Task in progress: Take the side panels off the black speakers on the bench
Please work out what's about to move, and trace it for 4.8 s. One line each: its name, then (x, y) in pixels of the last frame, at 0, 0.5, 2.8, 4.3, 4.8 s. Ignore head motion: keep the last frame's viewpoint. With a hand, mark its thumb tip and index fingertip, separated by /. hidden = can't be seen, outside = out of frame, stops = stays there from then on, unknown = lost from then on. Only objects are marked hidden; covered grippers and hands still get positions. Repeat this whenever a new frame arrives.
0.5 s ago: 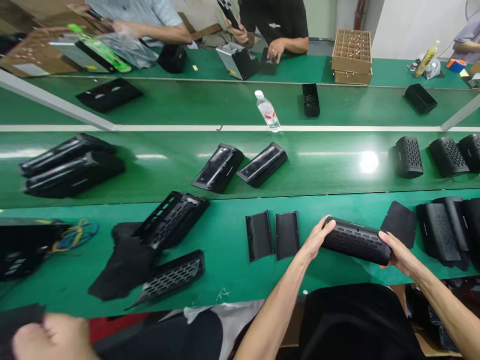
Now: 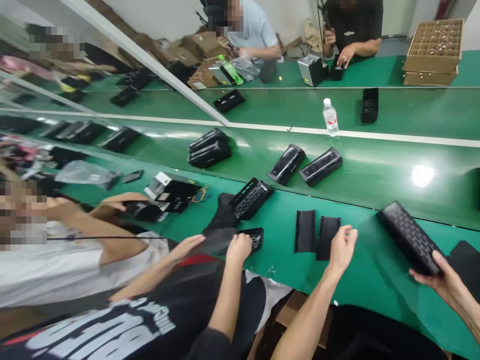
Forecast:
black speaker: (410, 238) (429, 176) (432, 196) stops
black speaker: (320, 166) (320, 166) (422, 269) (444, 308) (402, 288)
black curved side panel: (327, 238) (327, 238) (369, 250) (362, 269) (361, 272)
left hand: (351, 233)/(348, 227) (319, 230)/(318, 230) (346, 229)/(377, 233) (339, 241)/(376, 247) (340, 242)/(379, 254)
right hand: (425, 249)/(421, 248) (444, 188)/(434, 195) (458, 259)/(447, 231) outside/(474, 289) (407, 278)/(429, 255)

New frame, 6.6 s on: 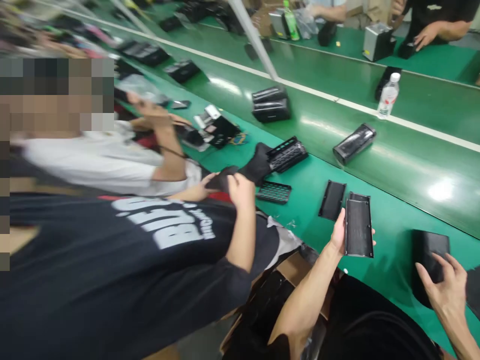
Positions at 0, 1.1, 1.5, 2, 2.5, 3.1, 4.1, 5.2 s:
black curved side panel: (359, 225) (307, 222) (305, 224) (299, 227) (308, 238) (334, 246) (352, 237) (357, 236)
right hand: (413, 264)/(425, 254) (308, 247)/(303, 239) (307, 249)/(304, 245) (300, 252)/(298, 252) (305, 235)/(302, 239) (340, 234)/(339, 236) (365, 231)/(369, 228) (373, 223)/(375, 231)

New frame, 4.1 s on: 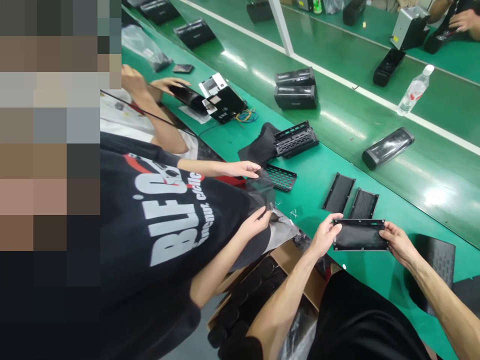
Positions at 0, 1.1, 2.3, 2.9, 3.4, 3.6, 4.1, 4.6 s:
black curved side panel: (361, 235) (365, 235) (381, 239) (388, 270) (394, 253) (395, 254) (393, 252) (405, 276)
left hand: (343, 227)/(342, 218) (347, 223)/(348, 220) (362, 231)/(361, 221) (386, 233)/(397, 255) (391, 231)/(402, 237) (390, 227)/(405, 238) (384, 225)/(411, 244) (390, 241)/(428, 279)
right hand: (377, 231)/(378, 229) (383, 224)/(384, 233) (405, 233)/(400, 234) (418, 241)/(406, 242) (429, 266)/(450, 265) (436, 272)/(447, 264) (433, 273)/(452, 265) (430, 280)/(456, 273)

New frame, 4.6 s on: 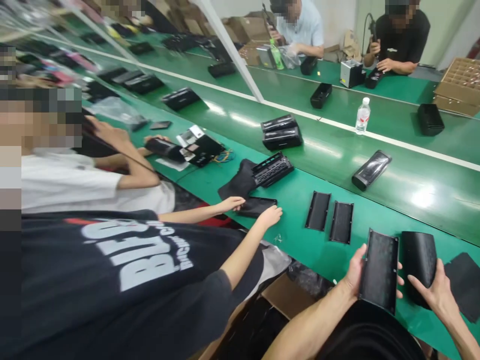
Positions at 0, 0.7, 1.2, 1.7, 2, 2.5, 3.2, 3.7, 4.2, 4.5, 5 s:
black speaker: (419, 265) (428, 247) (418, 240) (423, 225) (430, 222) (436, 246) (423, 266) (411, 288) (406, 294) (413, 284) (455, 205)
black curved side panel: (379, 271) (396, 242) hidden hidden hidden hidden hidden hidden (402, 296) (408, 287) hidden
left hand: (363, 242)/(399, 268) (391, 221)/(425, 230) (398, 219)/(431, 232) (403, 208)/(419, 205) (405, 209)/(407, 196) (332, 201)/(344, 198) (409, 277)/(406, 233) (388, 276)/(383, 251) (386, 254)/(383, 256) (394, 258)/(386, 243) (351, 227)/(349, 239)
right hand: (412, 271)/(436, 259) (423, 253)/(450, 224) (415, 246)/(442, 217) (421, 254)/(474, 227) (429, 255)/(469, 241) (460, 300)/outside (438, 307)/(426, 248) (437, 322)/(435, 294) (430, 293)/(420, 303) (439, 304)/(428, 296) (464, 219)/(457, 222)

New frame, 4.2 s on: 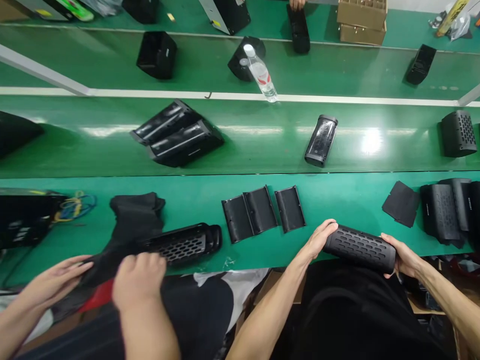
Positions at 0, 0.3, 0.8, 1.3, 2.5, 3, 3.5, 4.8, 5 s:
black speaker: (360, 249) (362, 239) (384, 148) hidden hidden hidden (407, 139) stops
black speaker: (321, 140) (321, 140) (321, 140) (321, 140) (329, 141) (376, 148) (388, 188) (330, 213) (325, 208)
black curved side panel: (289, 209) (289, 209) (289, 209) (289, 209) (297, 212) (305, 218) (322, 219) hidden hidden
left hand: (337, 223)/(339, 223) (342, 227)/(337, 211) (293, 218)/(300, 227) (282, 230)/(287, 230) (271, 209)/(300, 202) (273, 209)/(311, 203) (290, 208)/(332, 207) (311, 198)/(345, 189) (312, 195)/(331, 178)
right hand: (379, 235)/(375, 244) (384, 243)/(379, 236) (393, 159)/(389, 163) (308, 214)/(314, 209) (327, 146)/(331, 148) (389, 148)/(379, 147) (422, 192)/(401, 177) (348, 220)/(356, 177) (343, 230)/(366, 188)

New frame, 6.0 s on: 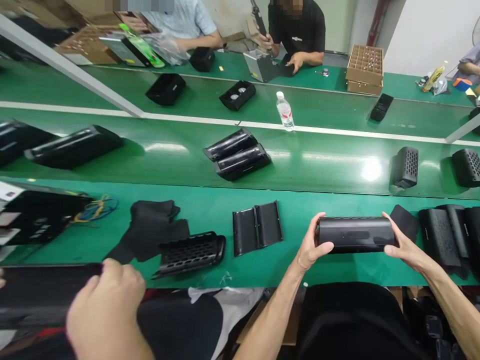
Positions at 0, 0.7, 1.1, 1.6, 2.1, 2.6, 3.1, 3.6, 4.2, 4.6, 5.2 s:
black speaker: (355, 234) (358, 239) (360, 243) (357, 169) hidden hidden hidden hidden (381, 160) stops
black speaker: (243, 163) (243, 163) (243, 163) (243, 163) (243, 163) (243, 163) (243, 163) (287, 169) (359, 227) (374, 231) (374, 231)
black curved side panel: (269, 223) (269, 223) (269, 223) (269, 223) (269, 223) (277, 230) (265, 227) (264, 224) (305, 241) (334, 263) (339, 261)
left hand: (333, 244)/(326, 213) (335, 234)/(330, 217) (336, 228)/(330, 219) (297, 190)/(297, 192) (252, 255)/(266, 257) (246, 255)/(263, 250) (248, 231)/(280, 218) (249, 225)/(281, 211) (296, 231)/(322, 228) (319, 238)/(346, 245) (325, 235)/(350, 241)
right hand: (382, 241)/(380, 213) (380, 236)/(377, 228) (374, 245)/(376, 234) (368, 173)/(361, 181) (298, 214)/(308, 220) (286, 232)/(291, 234) (274, 172)/(273, 150) (303, 174)/(305, 158) (368, 232)/(367, 216) (339, 225)/(338, 218) (343, 230)/(340, 226)

